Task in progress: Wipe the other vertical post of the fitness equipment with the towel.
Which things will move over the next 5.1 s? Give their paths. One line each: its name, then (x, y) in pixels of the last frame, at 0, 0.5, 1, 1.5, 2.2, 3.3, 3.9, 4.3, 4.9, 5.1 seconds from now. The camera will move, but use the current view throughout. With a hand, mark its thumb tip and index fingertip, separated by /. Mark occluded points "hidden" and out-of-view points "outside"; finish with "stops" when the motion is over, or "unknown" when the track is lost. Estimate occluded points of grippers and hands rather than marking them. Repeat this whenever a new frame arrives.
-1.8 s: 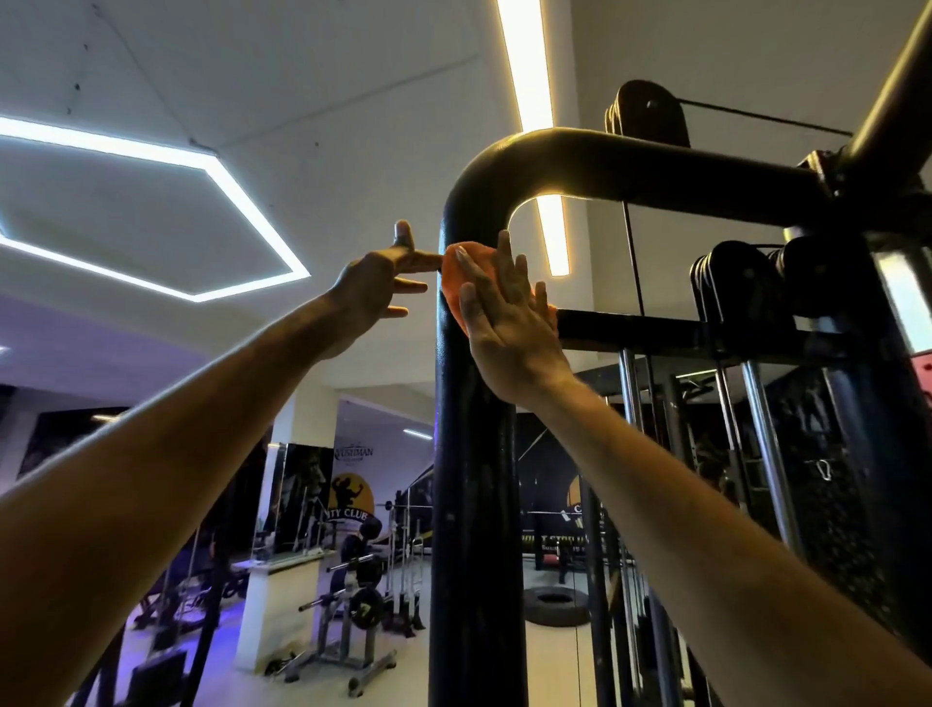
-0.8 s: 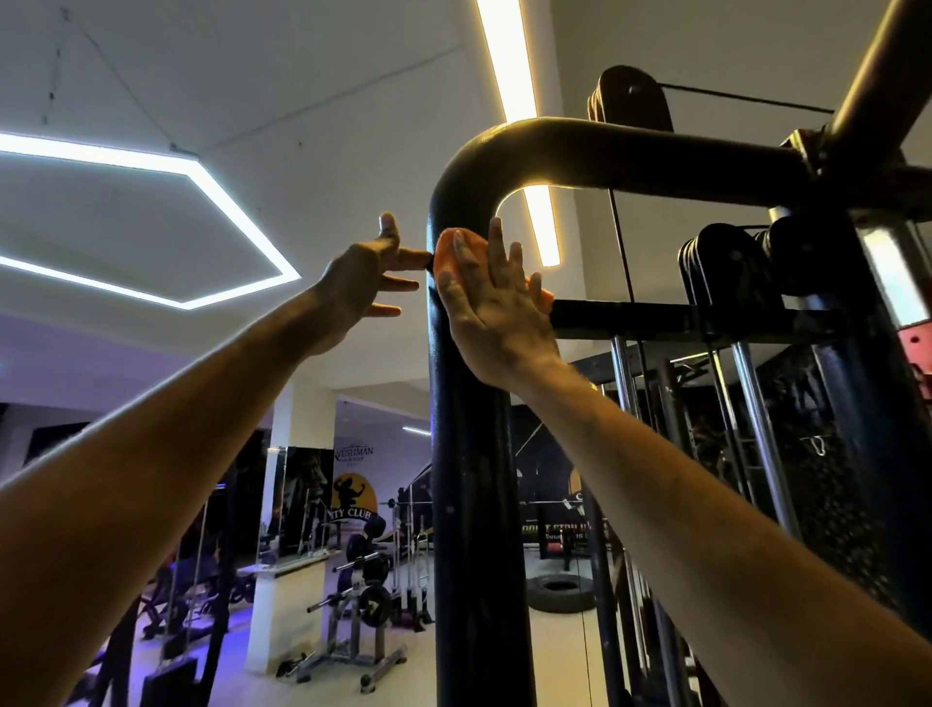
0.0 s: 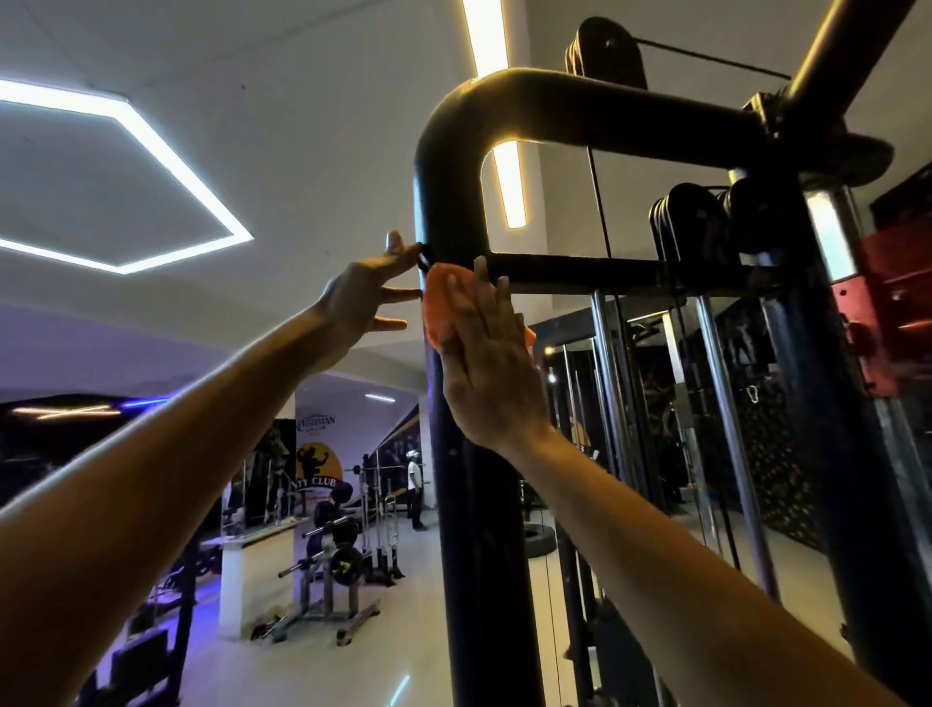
orange towel: (466, 309) (469, 346) (473, 337) (477, 391) (483, 430) (482, 549) (480, 547) (490, 627) (498, 643) (490, 589)
left hand: (403, 232)/(423, 249) (427, 275)/(429, 261) (440, 292)/(422, 272) (443, 299)/(438, 281) (453, 326)/(424, 299) (439, 402)/(424, 365) (438, 408)/(425, 377) (445, 460)/(428, 423) (449, 504)/(433, 465) (447, 516)/(432, 477)
right hand: (445, 330)/(458, 269) (459, 368)/(479, 313) (456, 358)/(483, 305) (460, 418)/(482, 360) (469, 467)/(496, 407) (463, 588)/(487, 518) (459, 577)/(477, 510) (468, 676)/(496, 599) (476, 683)/(505, 603) (473, 638)/(501, 564)

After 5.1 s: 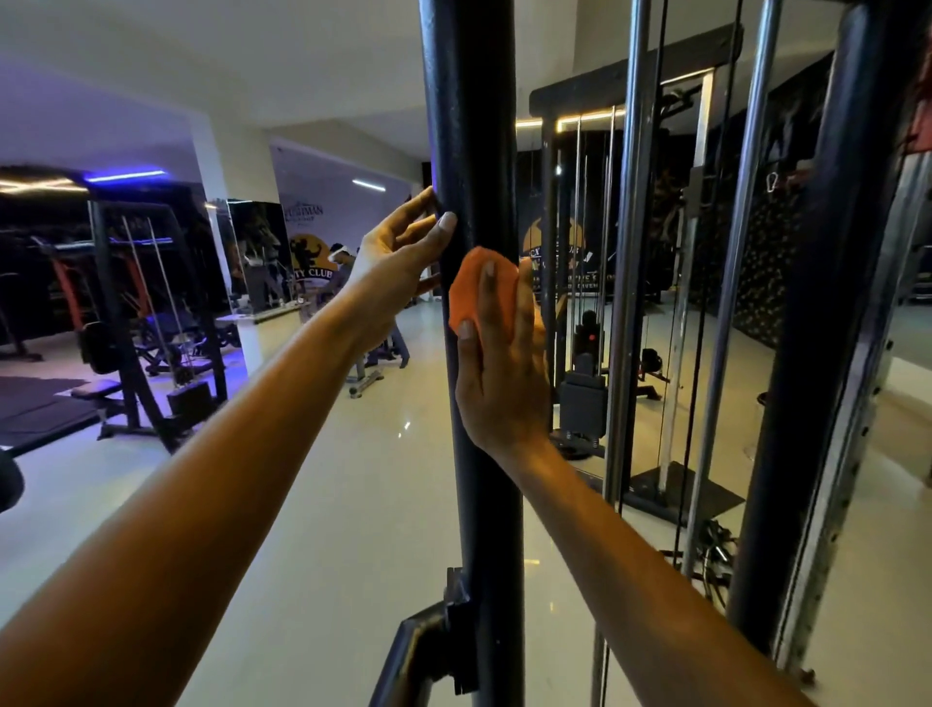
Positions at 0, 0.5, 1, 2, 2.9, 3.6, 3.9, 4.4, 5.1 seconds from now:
orange towel: (485, 292) (487, 323) (491, 380) (496, 530) (496, 518) (493, 571) (497, 596) (498, 635) (508, 610)
left hand: (448, 226)/(432, 197) (448, 268)/(437, 238) (454, 329)/(444, 303) (460, 435)/(453, 405) (459, 486)/(457, 462) (466, 507)/(458, 482) (467, 526)/(460, 498) (473, 555)/(461, 520) (476, 610)/(457, 569)
right hand: (468, 326)/(497, 273) (466, 355)/(496, 305) (473, 406)/(507, 363) (473, 551)/(508, 507) (475, 544)/(512, 500) (471, 594)/(508, 549) (470, 616)/(515, 567) (477, 658)/(521, 603) (484, 637)/(524, 580)

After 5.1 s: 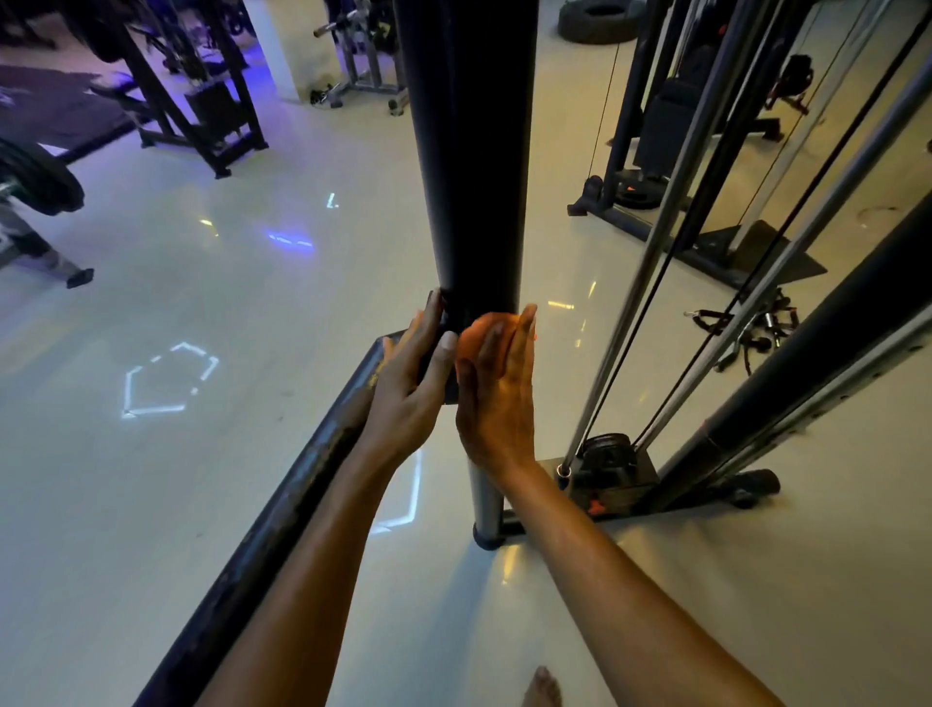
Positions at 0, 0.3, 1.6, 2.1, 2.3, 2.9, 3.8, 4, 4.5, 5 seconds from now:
orange towel: (489, 340) (486, 398) (486, 447) (488, 462) (489, 450) (484, 442) (487, 464) (487, 477) (490, 493) (488, 501)
left hand: (447, 335)/(432, 288) (450, 344)/(433, 296) (471, 409)/(468, 374) (468, 418)/(462, 394) (463, 416)/(432, 394) (466, 414)/(458, 394) (470, 448)/(471, 422) (471, 452)/(471, 426) (472, 466)/(471, 442) (471, 471)/(475, 454)
right hand: (459, 362)/(512, 310) (471, 416)/(501, 374) (470, 456)/(493, 442) (472, 471)/(494, 453) (471, 456)/(498, 441) (466, 454)/(490, 434) (470, 474)/(491, 456) (473, 485)/(494, 473) (475, 498)/(499, 487) (477, 509)/(492, 492)

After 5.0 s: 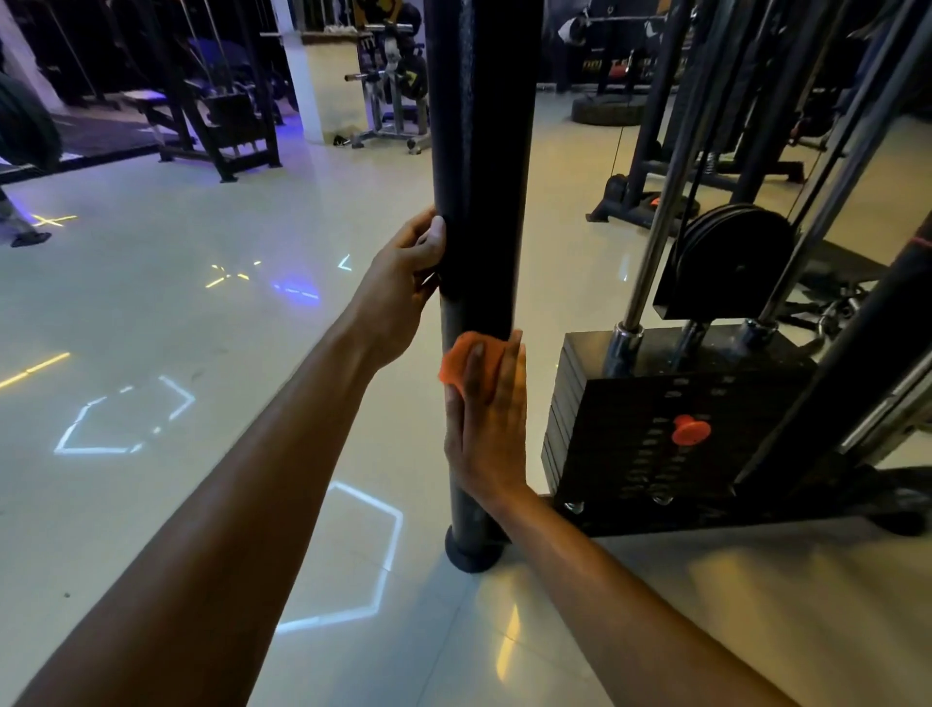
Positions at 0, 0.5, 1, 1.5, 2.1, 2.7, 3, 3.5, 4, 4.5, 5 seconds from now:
orange towel: (476, 364) (476, 368) (473, 364) (477, 384) (475, 419) (475, 472) (476, 468) (474, 483) (475, 498) (477, 518) (490, 529)
left hand: (444, 238)/(458, 222) (443, 251)/(452, 224) (438, 314)/(458, 301) (447, 321)/(467, 304) (443, 371)/(457, 345) (448, 413)/(461, 396) (447, 422)/(467, 410) (449, 437)/(462, 420) (451, 462)/(461, 445) (455, 482)/(462, 461) (457, 500)/(461, 474)
right hand: (453, 386)/(487, 339) (455, 394)/(483, 346) (450, 390)/(477, 339) (458, 406)/(488, 360) (455, 442)/(487, 405) (456, 489)/(486, 456) (454, 486)/(486, 454) (454, 500)/(485, 470) (456, 512)/(487, 485) (460, 530)/(487, 502) (480, 547)/(496, 513)

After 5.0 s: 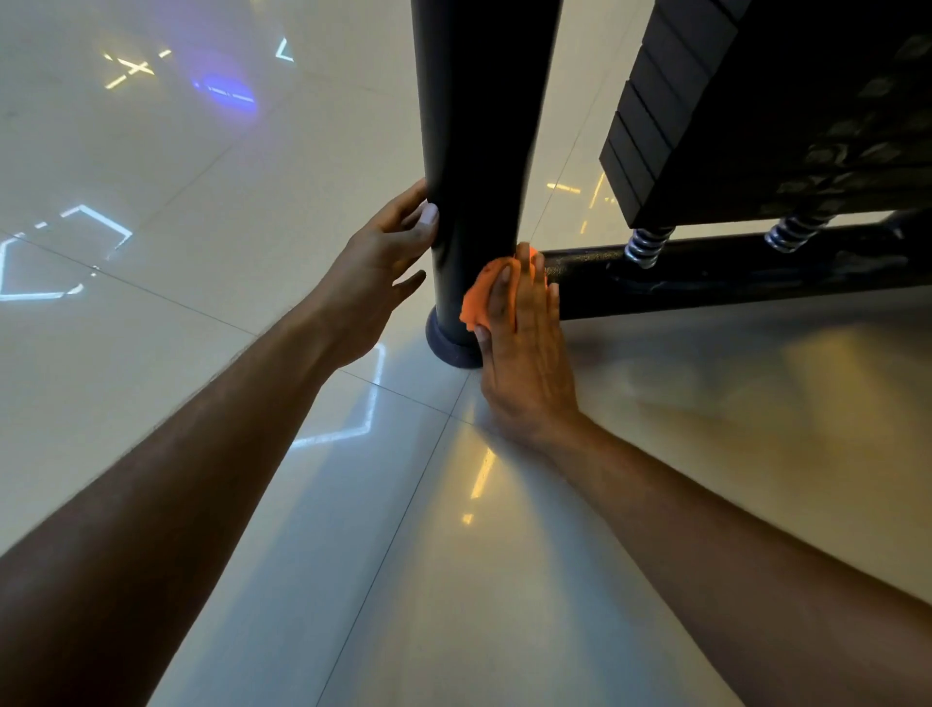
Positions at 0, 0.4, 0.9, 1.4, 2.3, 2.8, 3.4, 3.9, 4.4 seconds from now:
orange towel: (498, 292) (497, 281) (508, 283) (527, 287) (565, 287) (567, 288) (581, 283) (636, 334) (676, 288)
left hand: (440, 222)/(445, 183) (450, 243)/(452, 217) (466, 271)/(443, 225) (466, 273)/(446, 229) (467, 270)/(445, 230) (480, 279)/(443, 238) (476, 283)/(444, 245) (558, 324)/(538, 305) (601, 287)/(597, 262)
right hand: (480, 323)/(512, 260) (472, 305)/(522, 241) (483, 307)/(534, 245) (519, 315)/(538, 248) (511, 302)/(524, 248) (523, 308)/(531, 252) (548, 290)/(556, 241) (625, 324)/(623, 281) (657, 286)/(679, 242)

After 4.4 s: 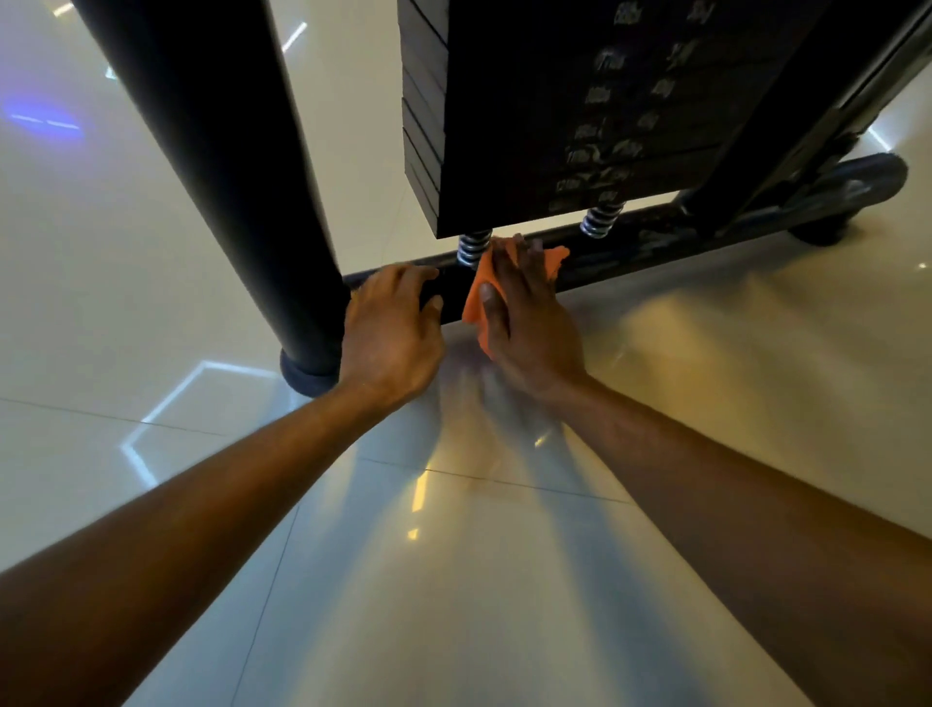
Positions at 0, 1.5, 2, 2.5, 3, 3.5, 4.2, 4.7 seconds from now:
orange towel: (510, 286) (536, 267) (563, 292) (681, 304) (639, 243) (646, 242) (647, 243) (658, 229)
left hand: (436, 297)/(431, 273) (472, 287)/(440, 247) (477, 313)/(454, 261) (606, 299)/(577, 256) (574, 254)/(555, 228) (593, 258)/(559, 224) stops
right hand: (490, 287)/(506, 242) (517, 284)/(518, 236) (553, 296)/(540, 261) (668, 291)/(660, 248) (607, 258)/(626, 216) (616, 262)/(622, 217) (618, 255)/(618, 213) (644, 225)/(643, 198)

